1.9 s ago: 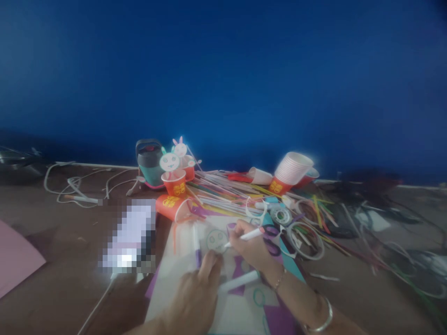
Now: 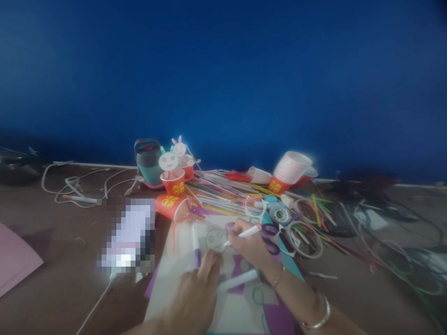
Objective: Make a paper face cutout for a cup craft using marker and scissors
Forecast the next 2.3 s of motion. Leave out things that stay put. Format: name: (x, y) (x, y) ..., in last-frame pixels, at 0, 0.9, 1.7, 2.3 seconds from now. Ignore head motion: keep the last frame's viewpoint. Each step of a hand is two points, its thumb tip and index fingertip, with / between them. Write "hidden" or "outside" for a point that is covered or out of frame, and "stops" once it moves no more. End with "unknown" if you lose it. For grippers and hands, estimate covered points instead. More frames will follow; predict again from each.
white marker with pink tip: (244, 235) (247, 233) (245, 229) (235, 240)
right hand: (230, 232)/(238, 238) (230, 228)/(240, 237) (229, 225)/(237, 234) (221, 238)/(230, 243)

